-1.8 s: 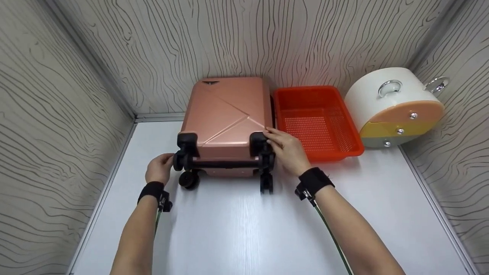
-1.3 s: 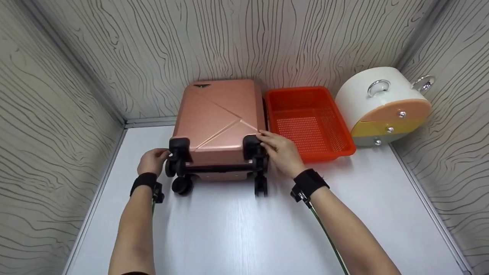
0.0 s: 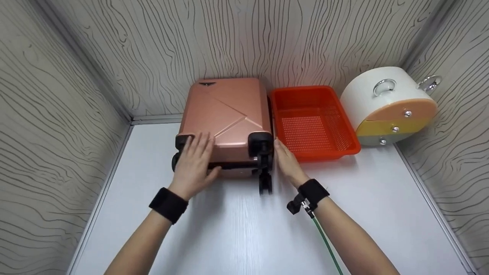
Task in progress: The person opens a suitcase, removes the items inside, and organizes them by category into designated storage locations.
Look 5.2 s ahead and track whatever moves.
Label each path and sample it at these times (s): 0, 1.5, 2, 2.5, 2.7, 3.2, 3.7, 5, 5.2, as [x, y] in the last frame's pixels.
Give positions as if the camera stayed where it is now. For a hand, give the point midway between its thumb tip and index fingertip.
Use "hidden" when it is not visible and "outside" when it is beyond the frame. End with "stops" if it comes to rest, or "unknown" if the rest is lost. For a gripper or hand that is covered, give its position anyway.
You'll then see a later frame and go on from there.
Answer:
pink hard-shell suitcase: [225, 127] [215, 120] [202, 123] [185, 124] [185, 126] [185, 133] [186, 135] stops
left hand: [220, 156] [204, 150] [177, 141] [139, 146] [132, 152] [142, 162] [149, 169] [131, 156] [155, 139]
right hand: [283, 145] [263, 134] [264, 171] [264, 170] [264, 171] [264, 171] [263, 171] [259, 172] [259, 172]

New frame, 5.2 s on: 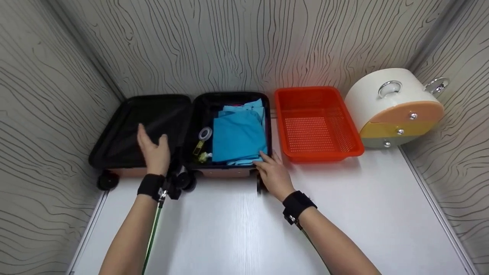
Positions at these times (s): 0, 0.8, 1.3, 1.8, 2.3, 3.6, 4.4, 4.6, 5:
bright blue folded cloth: [239, 137] [239, 137] [239, 137] [239, 137] [231, 139] [233, 135] [241, 132] [251, 120] [280, 113]
left hand: [158, 136] [220, 155] [219, 148] [223, 150] [222, 150] [222, 147] [237, 133] [249, 125] [272, 120]
right hand: [261, 171] [296, 156] [286, 166] [285, 168] [285, 163] [265, 143] [269, 137] [276, 129] [303, 122]

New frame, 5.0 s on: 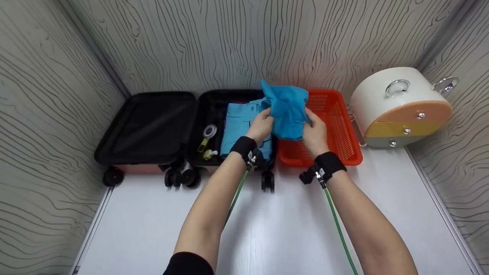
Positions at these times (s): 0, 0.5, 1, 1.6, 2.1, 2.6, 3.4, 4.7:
bright blue folded cloth: [287, 111] [309, 117] [307, 130] [307, 140] stops
left hand: [278, 118] [298, 132] [298, 142] [306, 143] [263, 128] [231, 132] [233, 145] [232, 142]
right hand: [309, 120] [334, 129] [334, 140] [336, 155] [324, 141] [294, 129] [265, 139] [271, 146]

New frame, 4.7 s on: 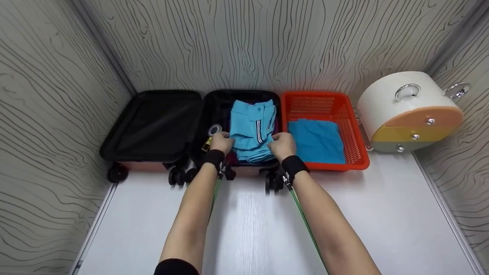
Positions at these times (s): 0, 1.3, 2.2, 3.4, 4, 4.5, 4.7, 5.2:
light blue shorts with striped trim: [253, 130] [312, 119] [321, 130] stops
left hand: [237, 142] [293, 134] [299, 139] [238, 144] [250, 159] [249, 159] [248, 156] [245, 162]
right hand: [276, 147] [336, 143] [351, 151] [303, 133] [264, 147] [261, 146] [263, 144] [264, 143]

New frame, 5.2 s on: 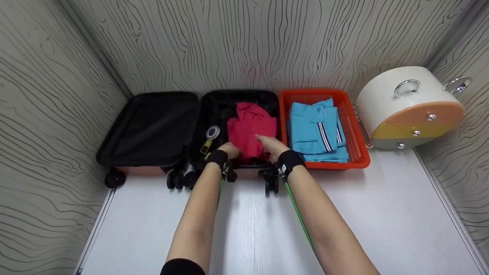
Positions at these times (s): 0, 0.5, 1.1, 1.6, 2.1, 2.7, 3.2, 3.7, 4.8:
pinkish-red garment: [251, 130] [251, 128] [251, 127] [251, 127] [248, 137] [248, 136] [263, 114] [300, 103] [316, 128]
left hand: [244, 163] [250, 161] [247, 155] [249, 149] [240, 155] [243, 145] [263, 129] [300, 126] [315, 164]
right hand: [263, 144] [266, 144] [262, 146] [264, 148] [263, 145] [267, 146] [283, 130] [318, 127] [332, 151]

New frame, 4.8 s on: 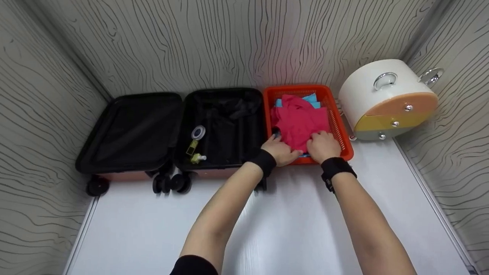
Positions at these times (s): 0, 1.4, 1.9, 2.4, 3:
left hand: [301, 159] [262, 149] [224, 146] [205, 142] unknown
right hand: [317, 145] [319, 143] [337, 120] [386, 90] [384, 85]

